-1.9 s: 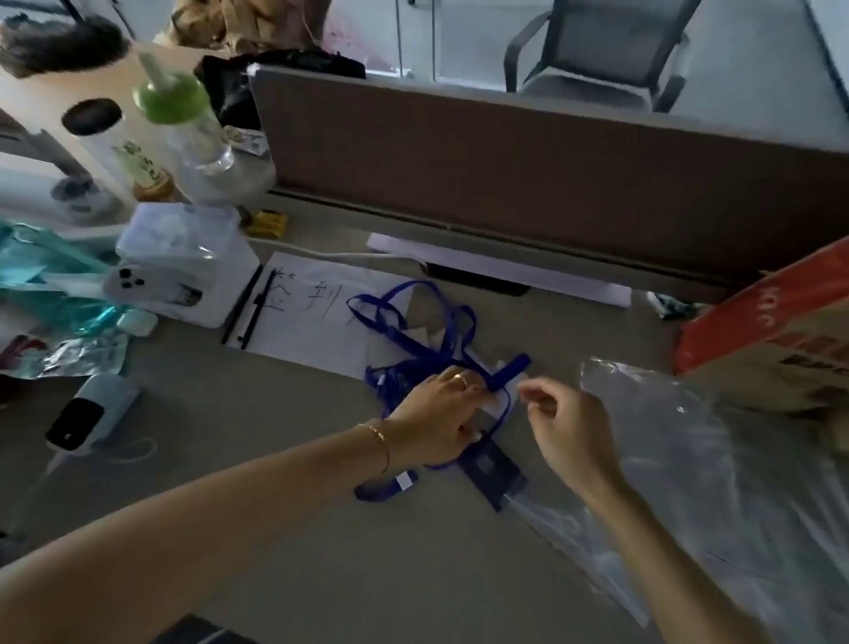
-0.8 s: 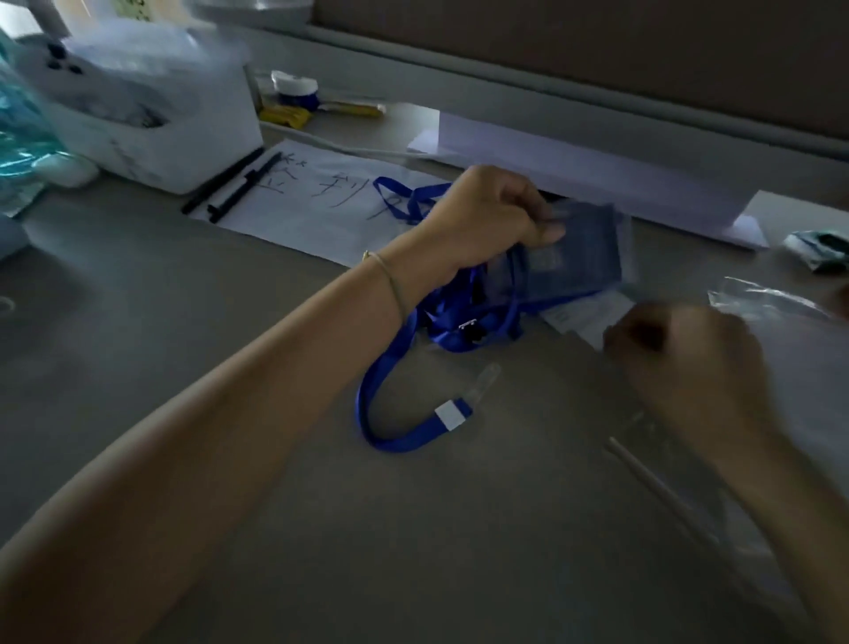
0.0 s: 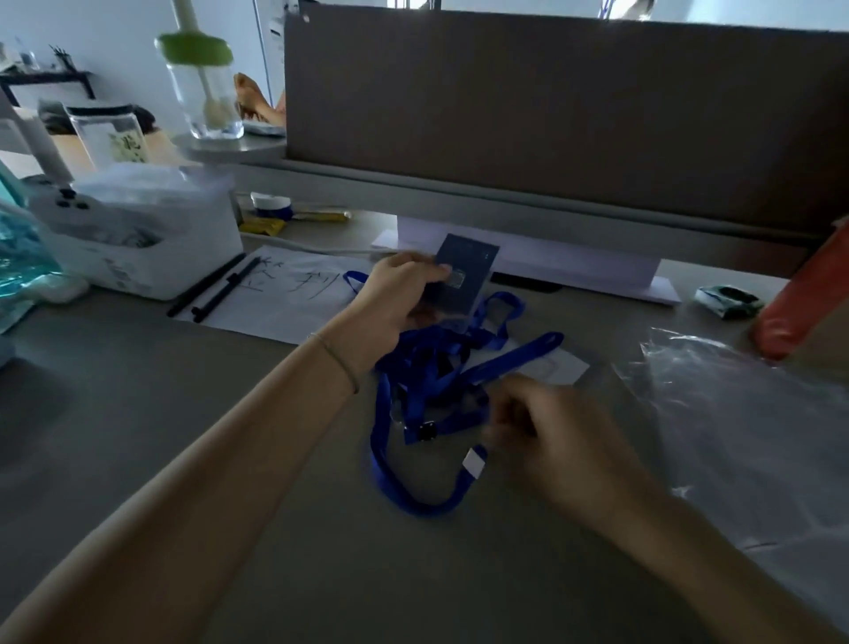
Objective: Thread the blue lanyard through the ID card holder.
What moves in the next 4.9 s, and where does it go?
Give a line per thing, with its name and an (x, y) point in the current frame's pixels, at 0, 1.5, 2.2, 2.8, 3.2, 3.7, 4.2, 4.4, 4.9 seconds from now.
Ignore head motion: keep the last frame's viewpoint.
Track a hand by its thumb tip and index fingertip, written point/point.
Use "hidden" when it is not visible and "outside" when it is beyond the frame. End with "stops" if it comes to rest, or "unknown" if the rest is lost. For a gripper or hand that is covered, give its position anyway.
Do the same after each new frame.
clear card holder with dark blue card: (460, 275) (538, 259) (513, 203) (493, 157) (509, 259) (481, 309) (487, 212) (487, 184) (499, 212)
blue lanyard: (405, 485) (542, 281) (533, 197) (492, 182) (489, 229) (540, 233) (514, 195) (490, 180) (478, 185)
left hand: (447, 271)/(445, 267) (525, 257)/(557, 243) (494, 199)/(516, 183) (453, 158)/(471, 148) (489, 202)/(511, 199) (489, 256)/(509, 251) (478, 182)/(477, 170) (457, 163)/(454, 162) (476, 195)/(505, 182)
right hand: (484, 424)/(493, 432) (603, 249)/(570, 240) (531, 209)/(506, 232) (503, 254)/(498, 285) (536, 275)/(541, 296) (549, 226)/(587, 260) (522, 221)/(524, 259) (497, 235)/(501, 271) (528, 238)/(534, 280)

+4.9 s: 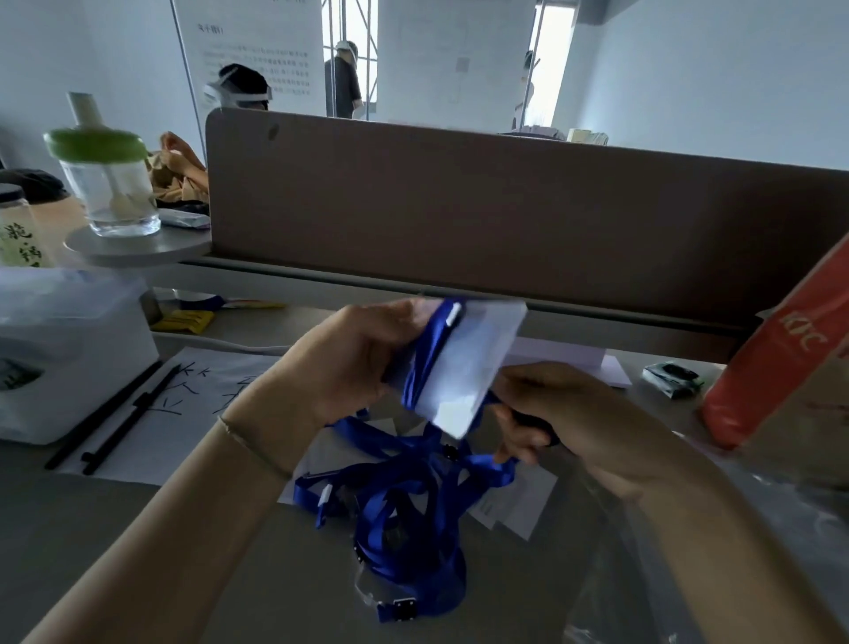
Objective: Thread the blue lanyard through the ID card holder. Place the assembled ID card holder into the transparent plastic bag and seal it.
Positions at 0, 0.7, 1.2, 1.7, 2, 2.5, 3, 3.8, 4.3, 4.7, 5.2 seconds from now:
clear card holder with dark blue card: (454, 361) (461, 380) (502, 354) (626, 369) outside outside outside outside outside outside outside
blue lanyard: (430, 353) (471, 371) (500, 351) (575, 372) (809, 515) outside outside (801, 592) outside outside outside
transparent zip bag: (716, 558) (716, 558) (716, 558) (716, 558) (716, 558) outside outside (838, 603) outside outside outside
left hand: (427, 339)/(458, 330) (444, 338)/(455, 326) (486, 340)/(488, 323) (583, 416)/(617, 372) outside/(837, 627) outside outside (703, 458)/(717, 491) outside (700, 342)/(737, 348) outside
right hand: (486, 380)/(497, 430) (496, 367)/(484, 396) (505, 351)/(495, 396) (613, 385)/(608, 367) outside outside outside outside unknown

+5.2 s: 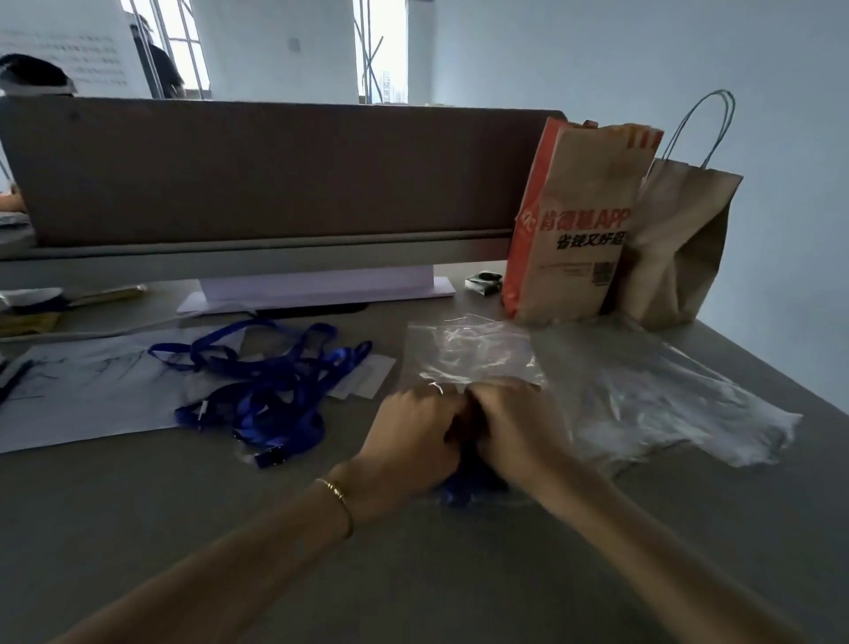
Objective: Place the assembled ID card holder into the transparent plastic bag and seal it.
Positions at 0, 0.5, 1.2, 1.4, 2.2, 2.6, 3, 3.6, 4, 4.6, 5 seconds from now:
clear card holder with dark blue card: (467, 471) (465, 461) (465, 461) (465, 461) (461, 434) (462, 418) (463, 412) (467, 407) (466, 402) stops
blue lanyard: (462, 483) (459, 484) (459, 484) (459, 484) (464, 467) (465, 457) (467, 454) (469, 450) (469, 447) (466, 445) (461, 448)
transparent zip bag: (471, 405) (478, 405) (458, 434) (457, 435) (467, 433) (472, 433) (475, 428) (478, 420) (479, 416) stops
left hand: (449, 432)/(458, 429) (473, 420)/(475, 391) (448, 345)/(447, 338) (426, 328)/(427, 330) (441, 307)/(432, 288) (447, 305)/(455, 276) (441, 298)/(448, 272) (439, 289)/(445, 285) (425, 282)/(434, 278) (411, 273)/(421, 267) (406, 275)/(414, 269)
right hand: (488, 431)/(480, 426) (481, 423)/(482, 387) (484, 367)/(480, 342) (484, 371)/(479, 344) (451, 320)/(443, 310) (442, 315)/(445, 310) (451, 303)/(450, 303) (457, 294)/(461, 296) (468, 285)/(474, 287) (497, 275)/(503, 274) (498, 276)/(503, 275)

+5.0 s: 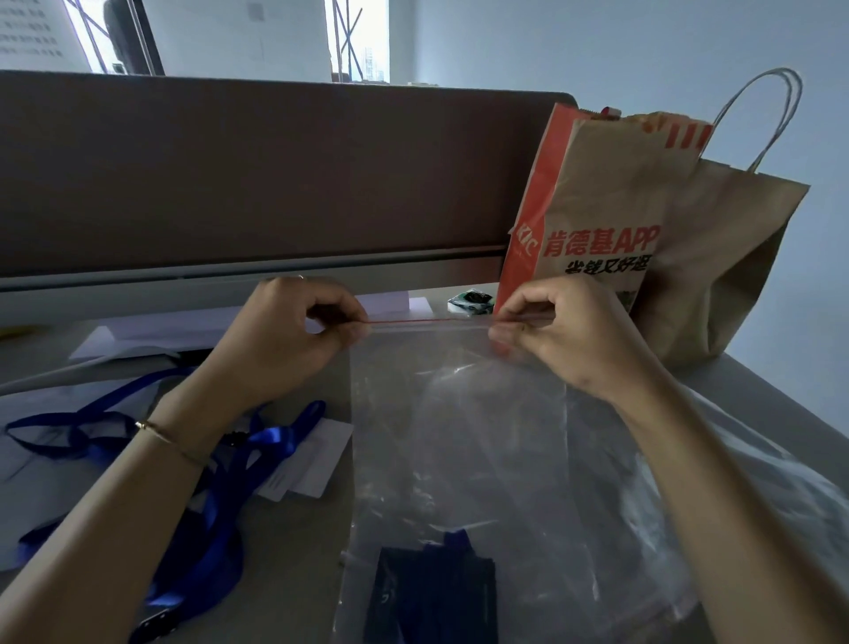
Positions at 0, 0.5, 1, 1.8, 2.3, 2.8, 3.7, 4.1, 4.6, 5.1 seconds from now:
clear card holder with dark blue card: (432, 596) (426, 594) (421, 594) (421, 596) (422, 594) (421, 593) (421, 596) (420, 596) (419, 596) (424, 581)
blue lanyard: (439, 591) (434, 588) (424, 594) (423, 595) (424, 593) (426, 595) (424, 598) (422, 599) (422, 598) (434, 593)
transparent zip bag: (460, 478) (448, 474) (440, 488) (440, 490) (443, 482) (447, 493) (441, 494) (435, 489) (440, 491) (440, 524)
left hand: (361, 329)/(371, 325) (347, 326)/(358, 320) (445, 342)/(446, 307) (432, 344)/(435, 336) (389, 343)/(380, 334) (406, 373)/(396, 371) (394, 360)/(388, 355) (379, 352)/(373, 350) (362, 350)/(385, 323) outside/(430, 570)
right hand: (489, 331)/(497, 329) (529, 321)/(517, 300) (489, 334)/(473, 289) (477, 332)/(477, 337) (507, 315)/(510, 316) (435, 364)/(429, 334) (473, 341)/(472, 341) (501, 332)/(494, 326) (521, 328)/(491, 305) (461, 635)/(429, 548)

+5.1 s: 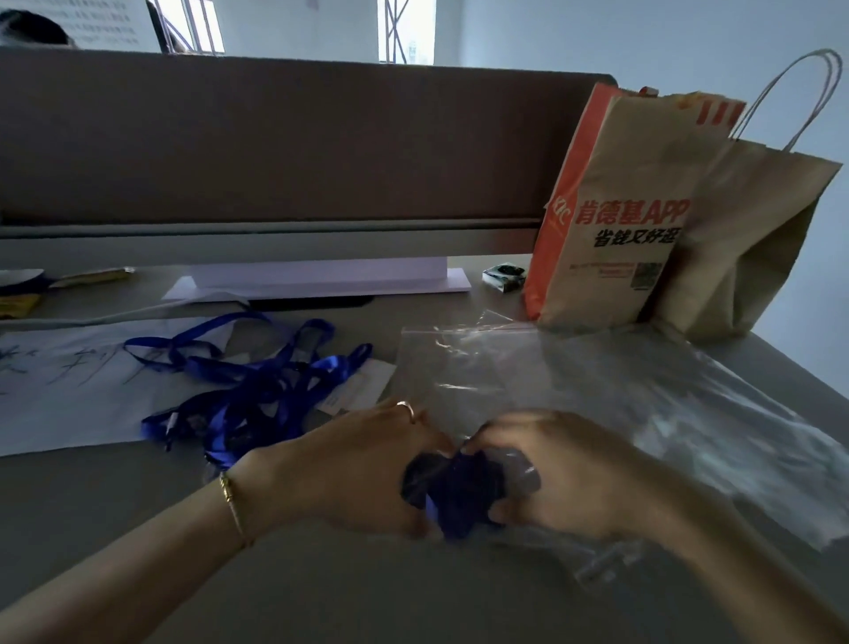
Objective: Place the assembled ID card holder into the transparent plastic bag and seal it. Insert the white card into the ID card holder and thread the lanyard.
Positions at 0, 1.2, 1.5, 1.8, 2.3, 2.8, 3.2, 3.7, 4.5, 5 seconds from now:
clear card holder with dark blue card: (454, 482) (448, 405) (464, 407) (464, 428) (461, 436) (430, 354) (389, 306) (372, 309) stops
blue lanyard: (462, 493) (458, 408) (467, 412) (467, 431) (466, 440) (433, 356) (394, 307) (376, 309) stops
transparent zip bag: (471, 432) (464, 380) (473, 409) (469, 425) (468, 434) (445, 357) (404, 306) (384, 308) stops
white card: hidden hidden hidden hidden hidden hidden (371, 391) (371, 391) (382, 400) (323, 386)
left hand: (440, 532)/(461, 468) (408, 370)/(438, 360) (406, 342)/(426, 346) (430, 382)/(429, 390) (402, 388)/(423, 390) (387, 326)/(380, 344) (339, 306)/(334, 322) (315, 314)/(310, 329) (318, 407)/(319, 377) (320, 361)/(315, 365)
right hand: (485, 511)/(461, 450) (486, 423)/(449, 395) (491, 382)/(467, 396) (481, 400)/(449, 396) (470, 409)/(463, 389) (464, 370)/(462, 351) (472, 293)/(475, 267) (441, 298)/(427, 290) (369, 445)/(378, 343) (345, 319)/(335, 318)

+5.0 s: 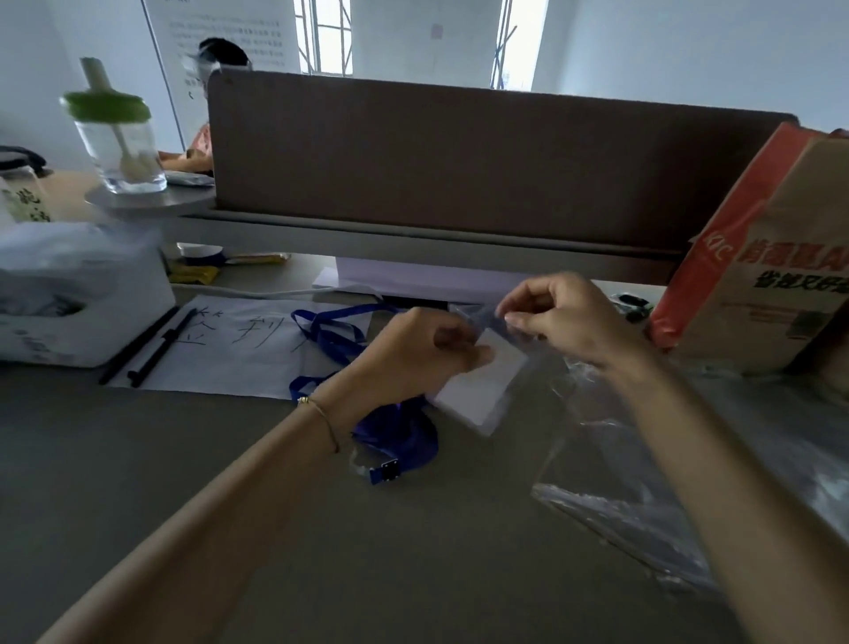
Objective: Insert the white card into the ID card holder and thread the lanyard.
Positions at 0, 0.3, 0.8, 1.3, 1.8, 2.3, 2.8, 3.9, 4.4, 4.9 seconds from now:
clear card holder: (480, 385) (388, 368) (368, 351) (433, 346) (431, 329) (434, 285) (418, 218) (442, 235) (447, 328) (434, 367)
white card: (478, 380) (383, 372) (363, 351) (431, 354) (430, 324) (428, 291) (406, 231) (434, 242) (442, 327) (425, 361)
blue lanyard: (405, 425) (405, 425) (392, 400) (450, 344) (449, 326) (467, 291) (504, 275) (458, 278) (470, 321) (479, 303)
white badge card: hidden hidden hidden (457, 372) (457, 372) (457, 372) (457, 372) (457, 372) (494, 402) (546, 370)
left hand: (485, 356)/(478, 359) (400, 351)/(385, 350) (372, 350)/(369, 330) (412, 353)/(437, 318) (405, 333)/(430, 326) (430, 287)/(449, 265) (409, 218)/(424, 194) (416, 212)/(441, 197) (448, 285)/(459, 282) (435, 319)/(451, 317)
right hand: (505, 322)/(499, 320) (452, 356)/(447, 348) (396, 393)/(401, 396) (467, 322)/(462, 334) (469, 298)/(466, 313) (466, 301)/(453, 311) (509, 313)/(498, 323) (441, 327)/(428, 347) (477, 321)/(473, 329) (506, 293)/(494, 307)

